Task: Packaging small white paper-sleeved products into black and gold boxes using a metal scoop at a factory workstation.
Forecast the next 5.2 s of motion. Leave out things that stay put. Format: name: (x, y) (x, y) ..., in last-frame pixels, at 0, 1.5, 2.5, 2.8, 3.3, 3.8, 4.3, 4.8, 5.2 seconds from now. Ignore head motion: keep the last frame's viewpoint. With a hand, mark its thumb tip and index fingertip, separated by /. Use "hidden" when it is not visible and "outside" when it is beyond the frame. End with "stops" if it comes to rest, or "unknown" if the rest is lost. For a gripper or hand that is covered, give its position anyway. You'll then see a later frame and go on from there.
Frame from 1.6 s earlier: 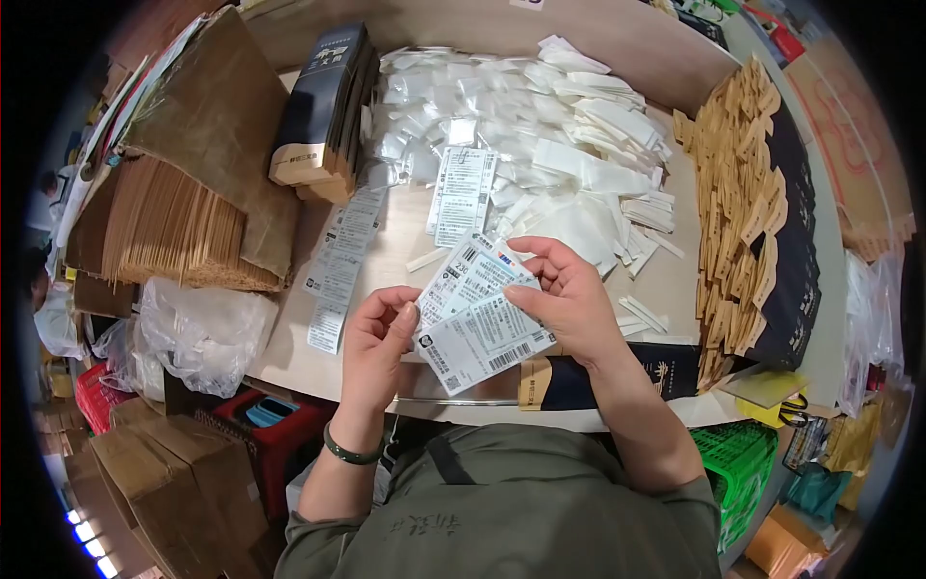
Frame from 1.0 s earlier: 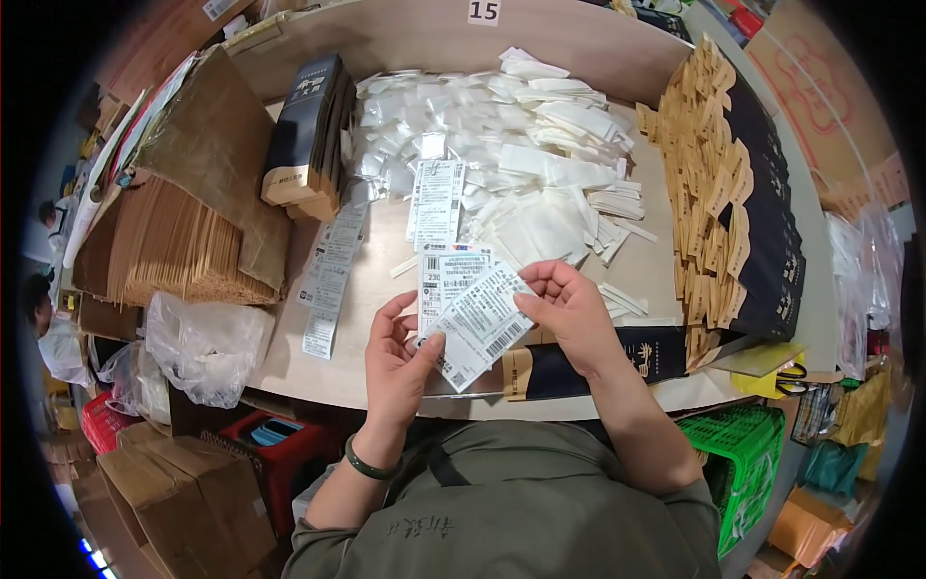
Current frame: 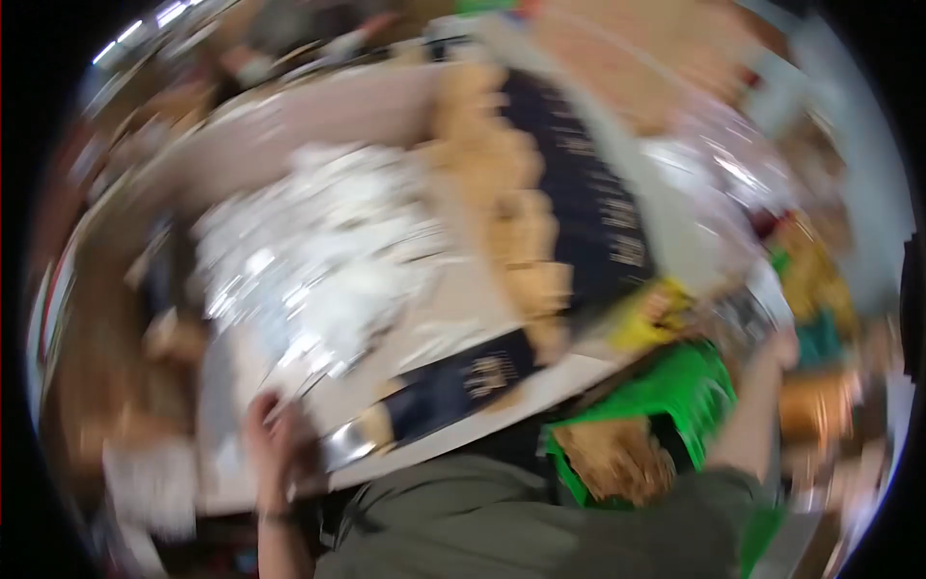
metal scoop: (344, 443) (344, 443) (344, 443) (344, 443) (344, 443) (344, 443) (344, 443) (332, 439) (452, 419)
black and gold sleeve: (449, 391) (449, 391) (449, 391) (449, 391) (449, 391) (457, 395) (466, 397) (480, 339) (587, 269)
wooden chopsticks: hidden hidden hidden hidden (240, 422) (311, 430) (340, 425) hidden hidden
small clear packet: hidden (265, 407) (312, 437) (327, 445) (327, 445) hidden hidden hidden hidden
white folded napkin: hidden hidden (309, 439) (333, 365) (301, 423) (327, 433) hidden hidden hidden
left hand: (280, 415)/(271, 401) (270, 408)/(259, 393) (108, 383)/(107, 383) (102, 400)/(98, 393) (246, 473)/(248, 467) (272, 460)/(271, 464) (325, 437)/(320, 427) (304, 457)/(288, 440) (418, 471)/(407, 435)
right hand: (773, 319)/(778, 320) (449, 337)/(451, 332) (349, 442)/(344, 439) (350, 360)/(357, 356) (340, 419)/(336, 411) (349, 450)/(349, 433) (397, 446)/(389, 423) (378, 404)/(375, 403) (422, 430)/(414, 400)

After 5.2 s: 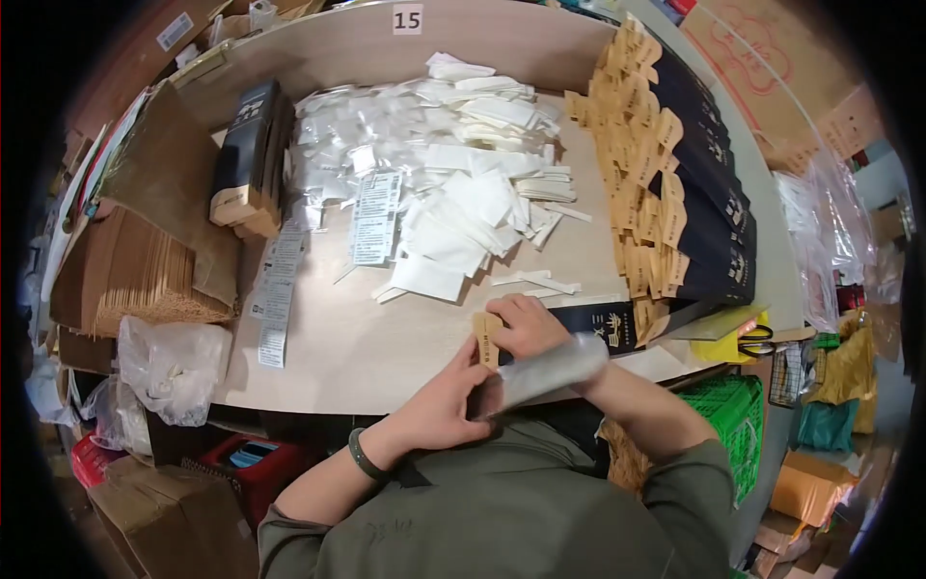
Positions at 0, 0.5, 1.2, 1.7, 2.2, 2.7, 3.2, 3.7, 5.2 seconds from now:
metal scoop: (543, 373) (416, 363) (365, 367) (365, 367) (365, 367) (365, 367) (365, 367) (365, 305) (368, 363)
black and gold sleeve: (576, 329) (554, 324) (511, 342) (511, 342) (511, 342) (530, 334) (518, 361) hidden hidden
wooden chopsticks: hidden hidden hidden hidden hidden (346, 376) (402, 343) hidden hidden
small clear packet: hidden hidden (331, 219) (380, 372) hidden hidden hidden hidden hidden
white folded napkin: hidden hidden (425, 280) (385, 301) (382, 369) (389, 373) hidden hidden hidden
left hand: (481, 416)/(482, 376) (393, 405)/(377, 348) (324, 235)/(327, 220) (287, 330)/(269, 297) (157, 250)/(154, 246) (278, 399)/(280, 396) (391, 358)/(383, 341) (371, 368)/(347, 352) (373, 240)/(349, 228)
right hand: (495, 375)/(497, 341) (464, 341)/(475, 343) (505, 288)/(508, 284) (415, 327)/(412, 320) (404, 370)/(403, 359) (463, 384)/(467, 366) (446, 385)/(442, 350) (600, 221)/(620, 220) (533, 284)/(540, 282)

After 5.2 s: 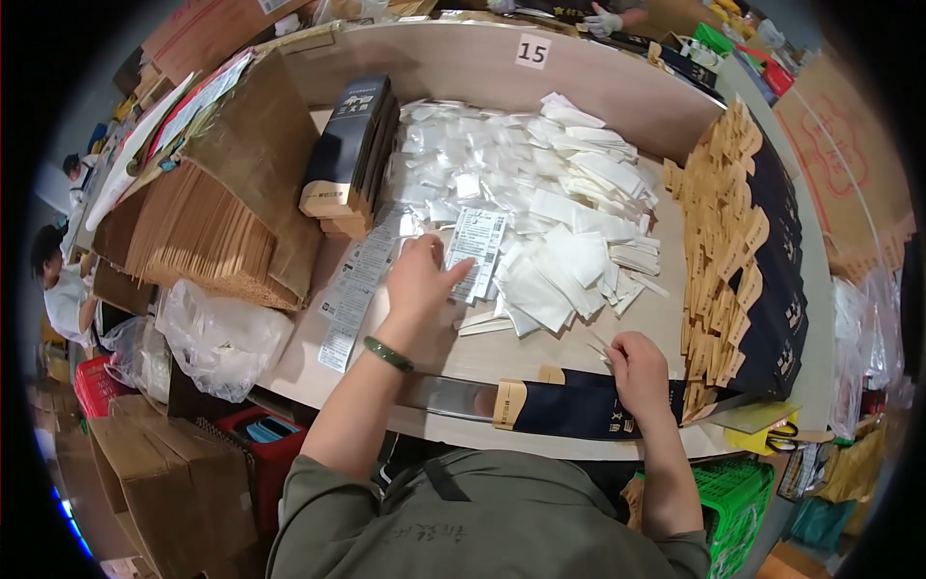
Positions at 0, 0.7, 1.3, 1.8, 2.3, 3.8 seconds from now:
stack of printed labels: (475, 253) (152, 94) (173, 121) (173, 121) hidden hidden
left hand: (464, 268)/(440, 248) (148, 110)/(136, 103) (383, 221)/(392, 210) (427, 242)/(439, 221) (339, 325)/(329, 297) (445, 384)/(442, 371)
right hand: (608, 351)/(615, 350) (587, 341)/(589, 333) (583, 316)/(588, 314) (555, 319)/(559, 316) (480, 387)/(481, 382) (500, 428)/(510, 402)

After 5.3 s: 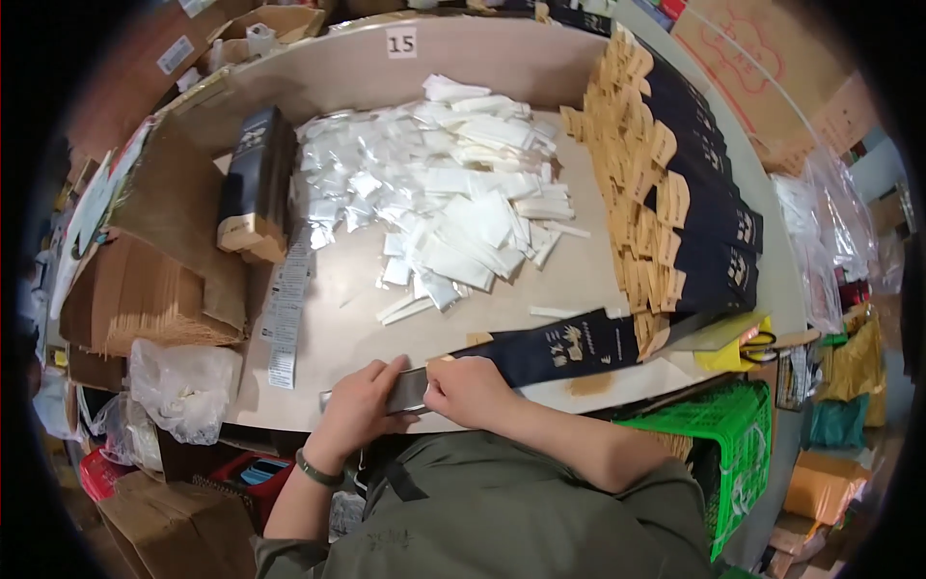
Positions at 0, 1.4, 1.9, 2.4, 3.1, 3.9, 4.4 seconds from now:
metal scoop: (405, 389) (392, 383) (392, 383) (392, 383) (413, 389) (425, 368) (369, 397)
black and gold sleeve: (538, 355) (537, 360) (537, 360) (542, 362) (582, 348) (700, 276) hidden
black and gold sleeve: hidden hidden hidden hidden hidden (554, 351) (512, 378)
white folded napkin: hidden (387, 363) (394, 377) (417, 379) hidden hidden hidden
left hand: (414, 424)/(405, 365) (156, 288)/(145, 279) (146, 314)/(142, 303) (348, 392)/(349, 386) (395, 397)/(378, 370) (407, 413)/(383, 374) (392, 348)/(378, 313)
right hand: (439, 376)/(449, 376) (426, 362)/(431, 355) (428, 388)/(423, 369) (470, 407)/(463, 380) (474, 386)/(472, 376) (471, 376)/(488, 373) (532, 330)/(538, 327)

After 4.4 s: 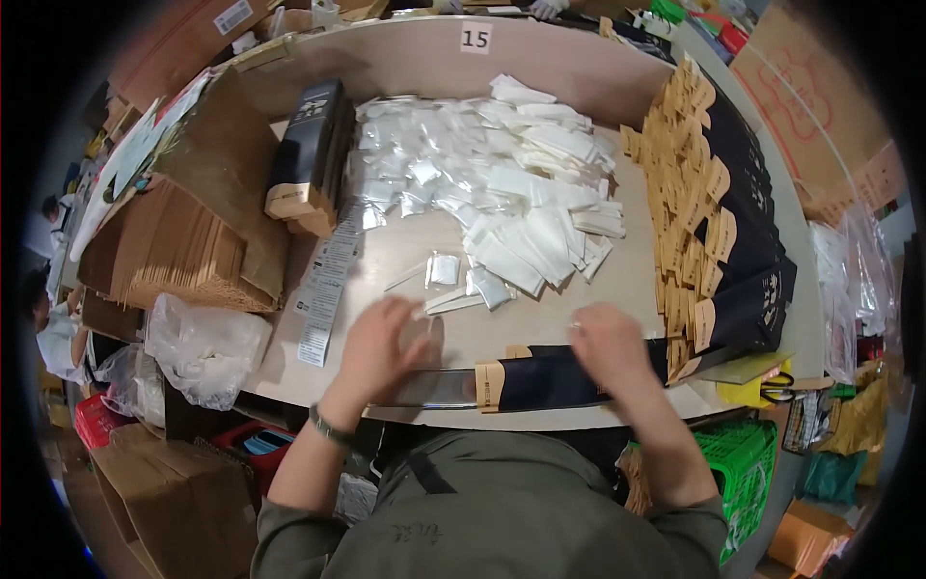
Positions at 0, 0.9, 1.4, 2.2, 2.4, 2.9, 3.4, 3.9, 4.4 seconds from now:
metal scoop: (431, 388) (431, 388) (431, 388) (431, 388) (431, 388) (442, 392) (586, 393) (473, 375) (441, 384)
black and gold sleeve: (557, 382) (557, 382) (557, 382) (568, 382) (559, 395) (591, 408) hidden hidden hidden
black and gold sleeve: hidden hidden hidden hidden hidden (599, 365) (608, 374) (618, 385) (567, 388)
wooden chopsticks: hidden hidden hidden (405, 384) (454, 385) hidden hidden hidden hidden
small clear packet: (443, 271) (429, 379) hidden hidden hidden hidden hidden hidden hidden
left hand: (433, 340)/(424, 302) (422, 382)/(412, 368) (206, 247)/(205, 237) (335, 393)/(337, 389) (425, 386)/(430, 379) (424, 396)/(424, 357) (536, 435)/(535, 405) (460, 406)/(448, 367) (424, 384)/(422, 341)
right hand: (572, 342)/(578, 340) (564, 265)/(573, 265) (458, 383)/(464, 377) (498, 409)/(505, 389) (481, 417)/(486, 392) (482, 421)/(473, 406) (550, 387)/(552, 358) (531, 370)/(543, 372) (605, 338)/(612, 334)

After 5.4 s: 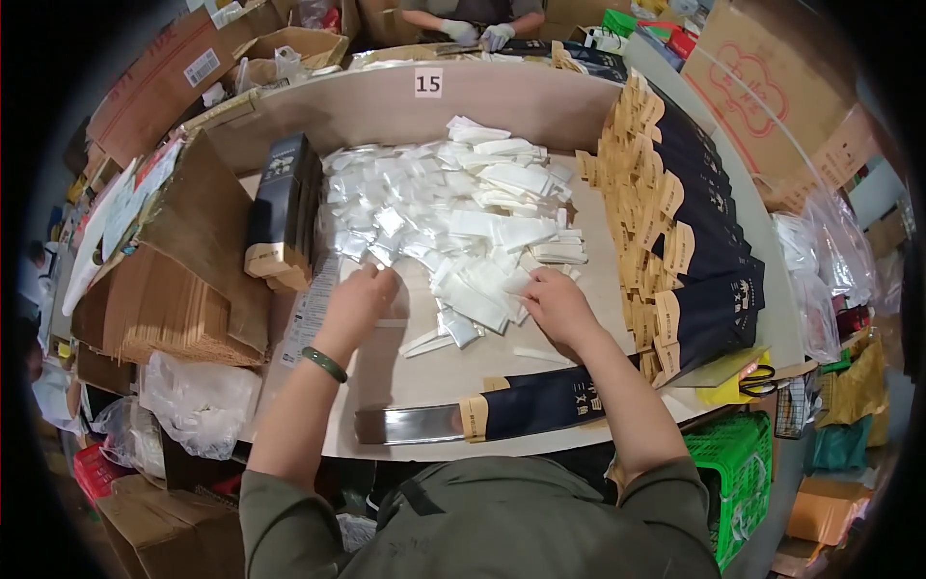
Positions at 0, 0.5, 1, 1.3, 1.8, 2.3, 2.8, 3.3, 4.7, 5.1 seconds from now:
metal scoop: (412, 424) (412, 424) (412, 424) (412, 424) (412, 424) (412, 424) (428, 411) (487, 399) (414, 422) (414, 422)
black and gold sleeve: (538, 408) (538, 408) (538, 408) (538, 408) (538, 408) (546, 407) (557, 419) (708, 332) stops
black and gold sleeve: hidden hidden hidden hidden hidden hidden (570, 381) (561, 394) (538, 403) (538, 403)
wooden chopsticks: hidden hidden hidden hidden (175, 296) (434, 418) hidden hidden hidden hidden
small clear packet: (354, 268) (419, 415) (427, 416) hidden hidden hidden hidden hidden hidden hidden
small clear packet: hidden hidden hidden hidden hidden hidden hidden hidden (455, 324) (372, 409)
white folded napkin: hidden hidden (469, 333) (412, 413) (429, 420) hidden hidden hidden hidden hidden
white folded napkin: hidden hidden hidden (449, 342) (449, 342) (449, 342) (449, 342) (449, 342) (432, 413) (420, 421)
left hand: (381, 295)/(383, 280) (420, 430)/(430, 407) (192, 304)/(185, 291) (192, 290)/(190, 283) (183, 346)/(187, 345) (406, 421)/(404, 415) (431, 427)/(419, 391) (486, 454)/(481, 425) (453, 331)/(445, 321) (373, 406)/(369, 394)
right hand: (528, 299)/(531, 293) (468, 338)/(469, 334) (484, 343)/(490, 343) (444, 417)/(447, 415) (458, 427)/(453, 406) (481, 440)/(477, 416) (476, 439)/(460, 416) (540, 411)/(541, 382) (442, 422)/(449, 417) (548, 356)/(555, 351)

